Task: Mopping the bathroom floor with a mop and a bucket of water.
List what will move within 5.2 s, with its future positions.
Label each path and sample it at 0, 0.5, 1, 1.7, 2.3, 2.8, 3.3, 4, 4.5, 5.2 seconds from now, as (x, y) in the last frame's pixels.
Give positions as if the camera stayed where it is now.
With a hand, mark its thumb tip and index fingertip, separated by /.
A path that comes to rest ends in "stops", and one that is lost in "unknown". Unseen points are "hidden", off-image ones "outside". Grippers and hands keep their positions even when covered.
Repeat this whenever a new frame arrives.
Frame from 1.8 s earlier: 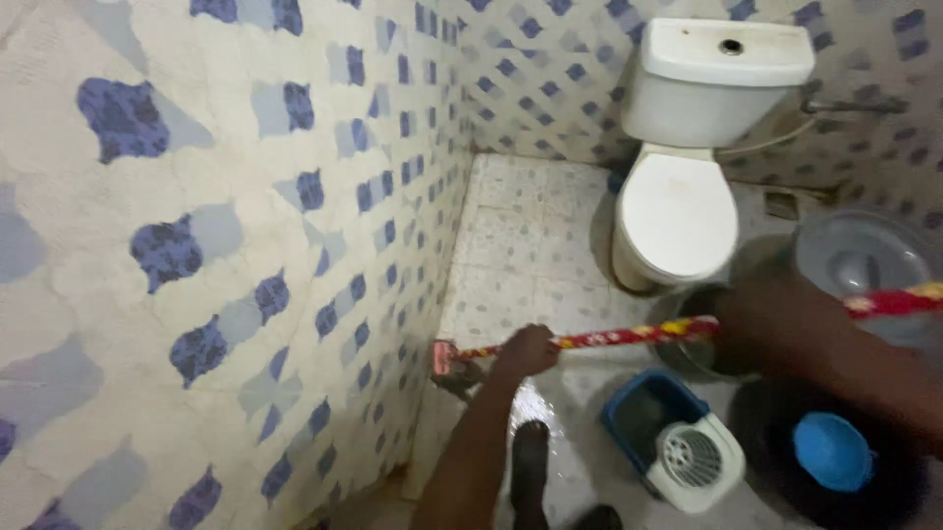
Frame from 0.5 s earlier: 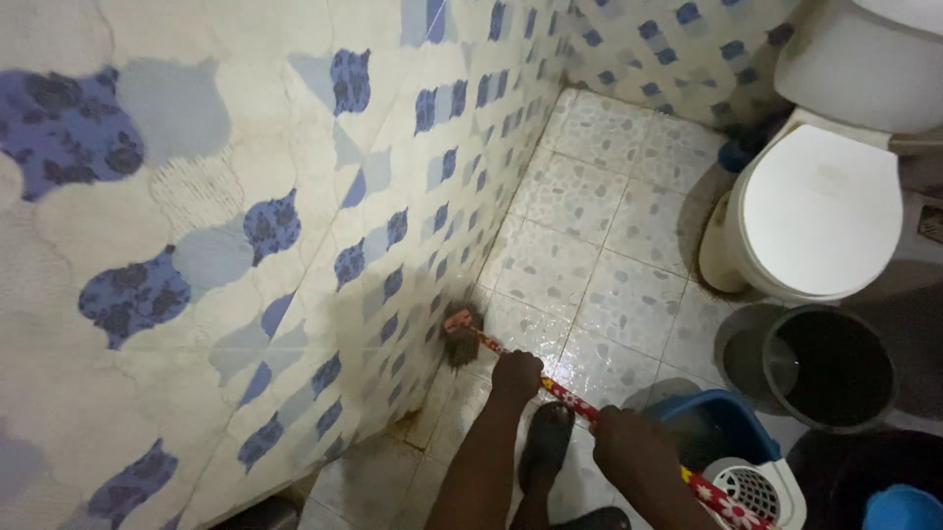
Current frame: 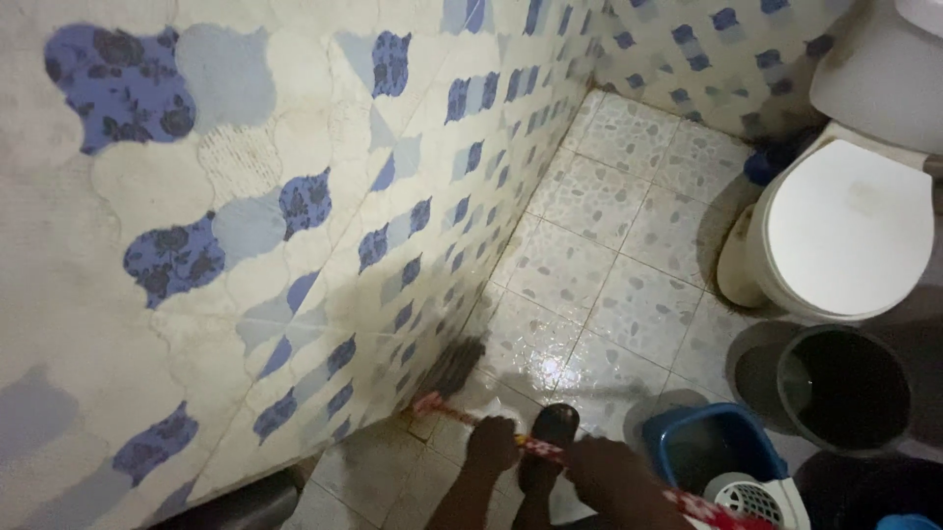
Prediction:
mop with red floral handle: (533, 446) (550, 424) (604, 298) (632, 240) (664, 151) (649, 124) (719, 194) (714, 195) (748, 183) (648, 221)
left hand: (523, 445)/(512, 434) (529, 416)/(521, 403) (586, 293)/(585, 285) (599, 255)/(591, 248) (679, 167)/(684, 181) (659, 136)/(660, 157) (746, 214)/(737, 226) (733, 216)/(726, 225) (766, 219)/(750, 220) (655, 267)/(654, 268)
right hand: (574, 479)/(583, 471) (578, 452)/(591, 447) (633, 330)/(652, 333) (669, 242)/(677, 234) (701, 205)/(708, 219) (664, 185)/(665, 197) (710, 271)/(712, 280) (693, 263)/(691, 270) (733, 228)/(714, 253) (659, 273)/(657, 279)

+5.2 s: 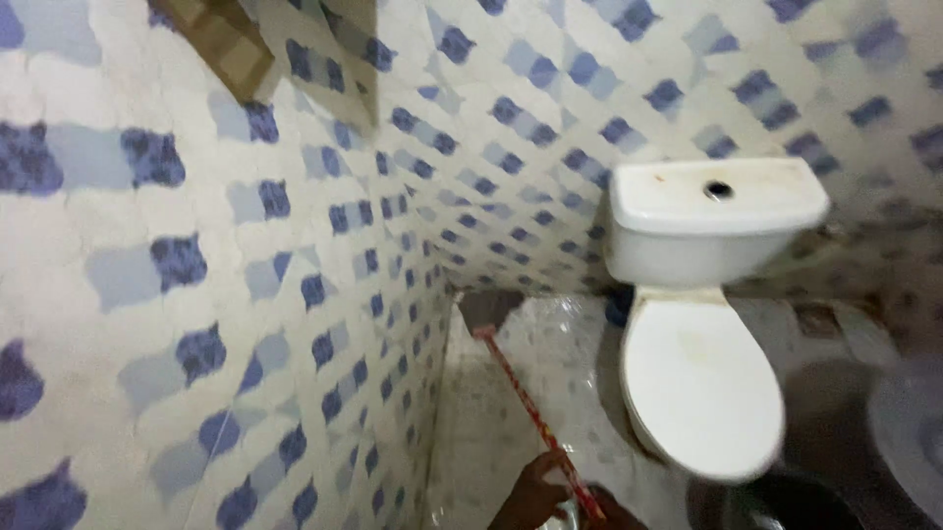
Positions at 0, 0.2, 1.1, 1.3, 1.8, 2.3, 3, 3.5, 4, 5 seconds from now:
mop with red floral handle: (533, 412) (551, 457) outside outside outside outside outside outside outside outside
left hand: (561, 462)/(564, 453) outside/(601, 515) outside outside outside outside/(745, 528) (747, 483)/(726, 499) outside outside outside
right hand: (566, 474)/(571, 472) outside/(592, 519) outside outside outside outside outside outside outside unknown

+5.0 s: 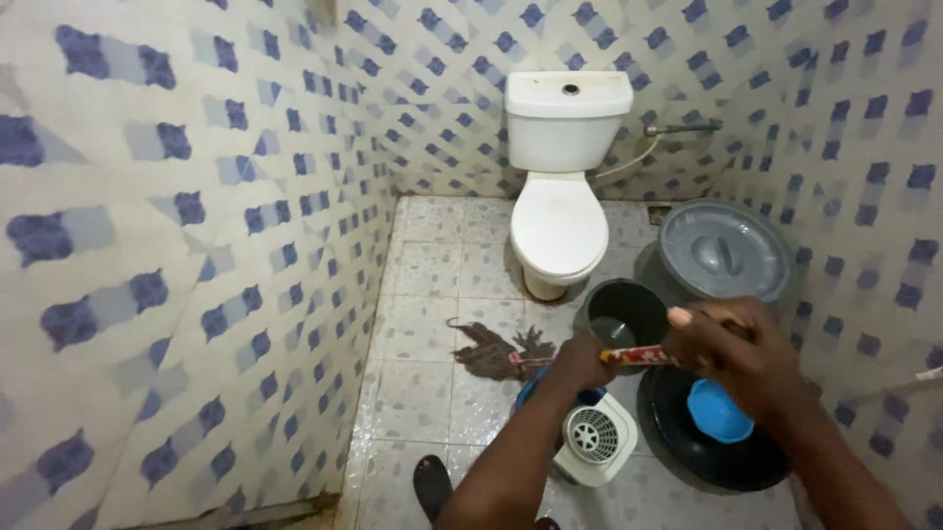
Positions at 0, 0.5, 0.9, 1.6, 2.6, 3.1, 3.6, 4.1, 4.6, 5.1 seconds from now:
mop with red floral handle: (616, 356) (541, 356) (448, 381) (506, 369) (505, 316) (530, 301) (581, 238) (593, 252) (783, 387) outside
left hand: (614, 369)/(598, 356) (550, 371)/(536, 365) (465, 391)/(450, 387) (529, 379)/(520, 376) (536, 319)/(535, 319) (550, 312)/(538, 304) (568, 292)/(561, 274) (591, 302)/(574, 320) (757, 422)/(718, 415) outside
right hand: (686, 308)/(693, 347) (594, 328)/(604, 326) (488, 334)/(517, 371) (497, 338)/(511, 367) (475, 279)/(507, 307) (525, 247)/(546, 282) (547, 244)/(557, 274) (585, 195)/(587, 222) outside outside

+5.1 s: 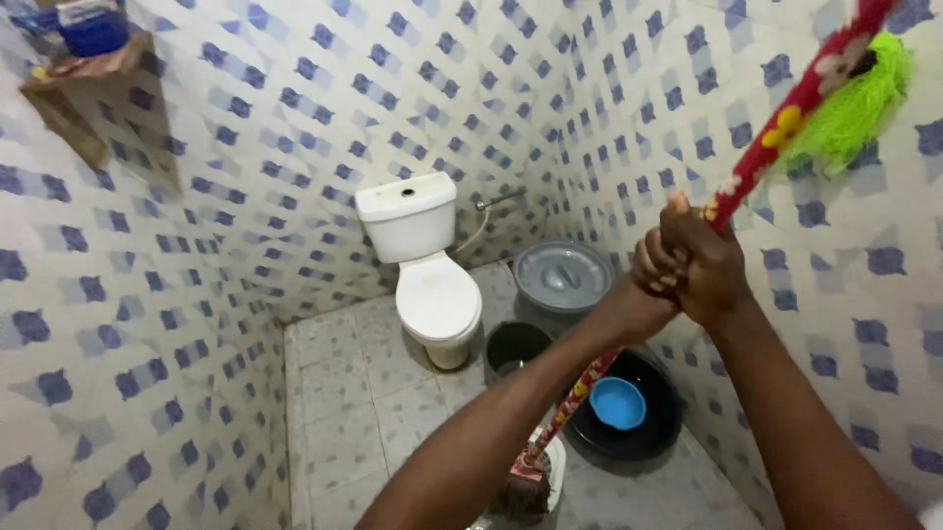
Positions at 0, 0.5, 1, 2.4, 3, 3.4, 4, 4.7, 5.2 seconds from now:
mop with red floral handle: (648, 302) (685, 288) (665, 296) (633, 307) (661, 310) (635, 301) (651, 292) (650, 263) (642, 272)
left hand: (690, 295)/(689, 278) (687, 305)/(683, 270) (650, 343)/(649, 323) (617, 361)/(613, 343) (643, 361)/(635, 370) (617, 369)/(605, 381) (626, 359)/(620, 369) (635, 315)/(631, 312) (629, 314)/(626, 334)
right hand: (679, 207)/(682, 261) (681, 232)/(687, 278) (639, 271)/(639, 310) (597, 308)/(597, 331) (626, 288)/(624, 311) (589, 281)/(605, 318) (627, 261)/(625, 291) (629, 251)/(633, 281) (661, 212)/(651, 205)

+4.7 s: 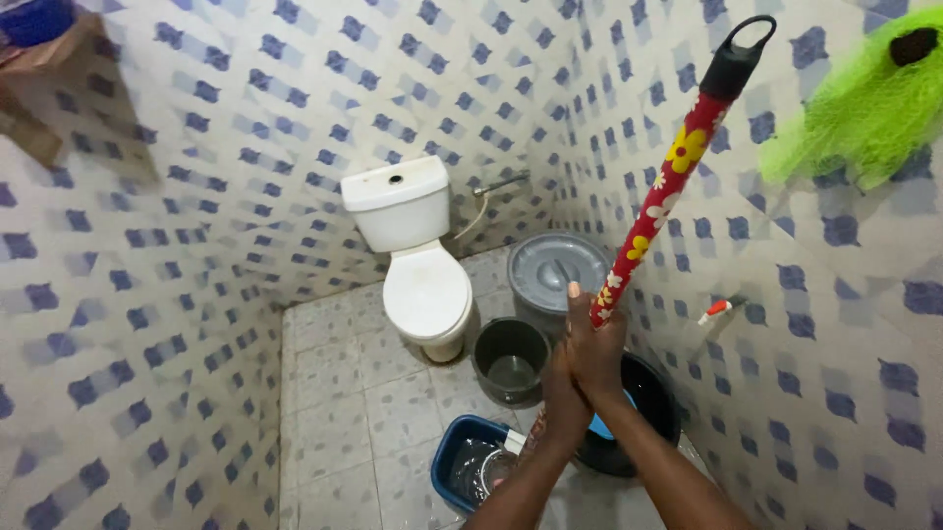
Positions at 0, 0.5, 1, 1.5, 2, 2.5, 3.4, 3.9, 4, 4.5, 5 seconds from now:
mop with red floral handle: (606, 302) (584, 323) (601, 350) (614, 378) (566, 376) (568, 342) (550, 349) (577, 334) (591, 333) (660, 320) (672, 300)
left hand: (588, 357)/(586, 351) (581, 356)/(577, 377) (600, 367)/(583, 397) (615, 394)/(590, 415) (590, 393)/(572, 415) (585, 331)/(581, 350) (582, 356)/(568, 377) (597, 333)/(589, 348) (609, 331)/(598, 353) (664, 300)/(648, 296) (675, 285)/(661, 285)
right hand: (575, 293)/(578, 328) (586, 274)/(576, 263) (605, 302)/(593, 309) (624, 342)/(607, 347) (537, 321)/(564, 360) (553, 250)/(565, 303) (546, 265)/(550, 301) (579, 265)/(584, 291) (572, 271)/(597, 294) (651, 228)/(669, 274) (652, 237)/(688, 282)

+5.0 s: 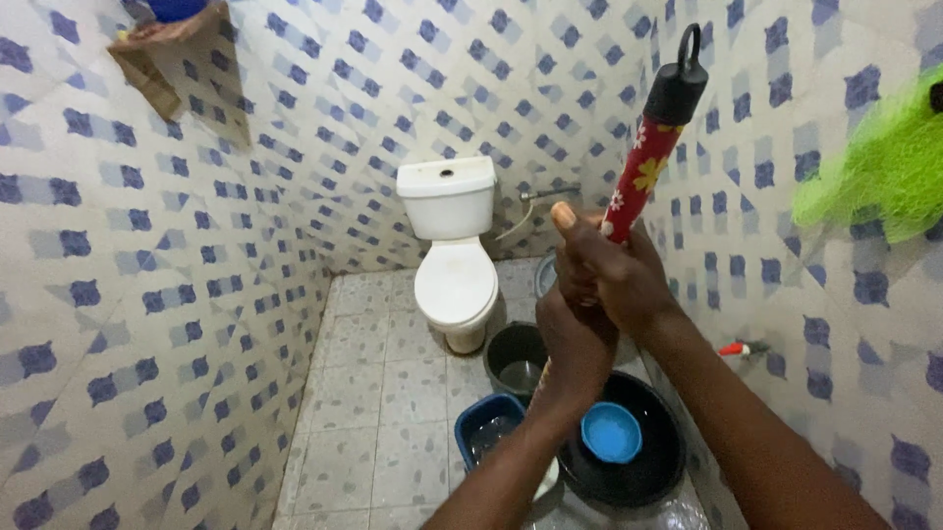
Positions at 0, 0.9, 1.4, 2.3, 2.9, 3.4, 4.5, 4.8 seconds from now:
mop with red floral handle: (592, 287) (609, 279) (601, 283) (590, 297) (568, 286) (579, 272) (493, 272) (406, 271)
left hand: (612, 280)/(604, 280) (613, 297)/(611, 289) (619, 299)/(606, 286) (577, 285)/(601, 287) (576, 301)/(562, 292) (590, 314)/(584, 296) (493, 317)/(508, 328) (456, 324)/(455, 333)
right hand: (561, 216)/(591, 264) (596, 200)/(593, 241) (610, 180)/(598, 223) (586, 181)/(581, 234) (525, 219)/(543, 258) (544, 222)/(549, 251) (439, 248)/(458, 271) (319, 188)/(347, 211)

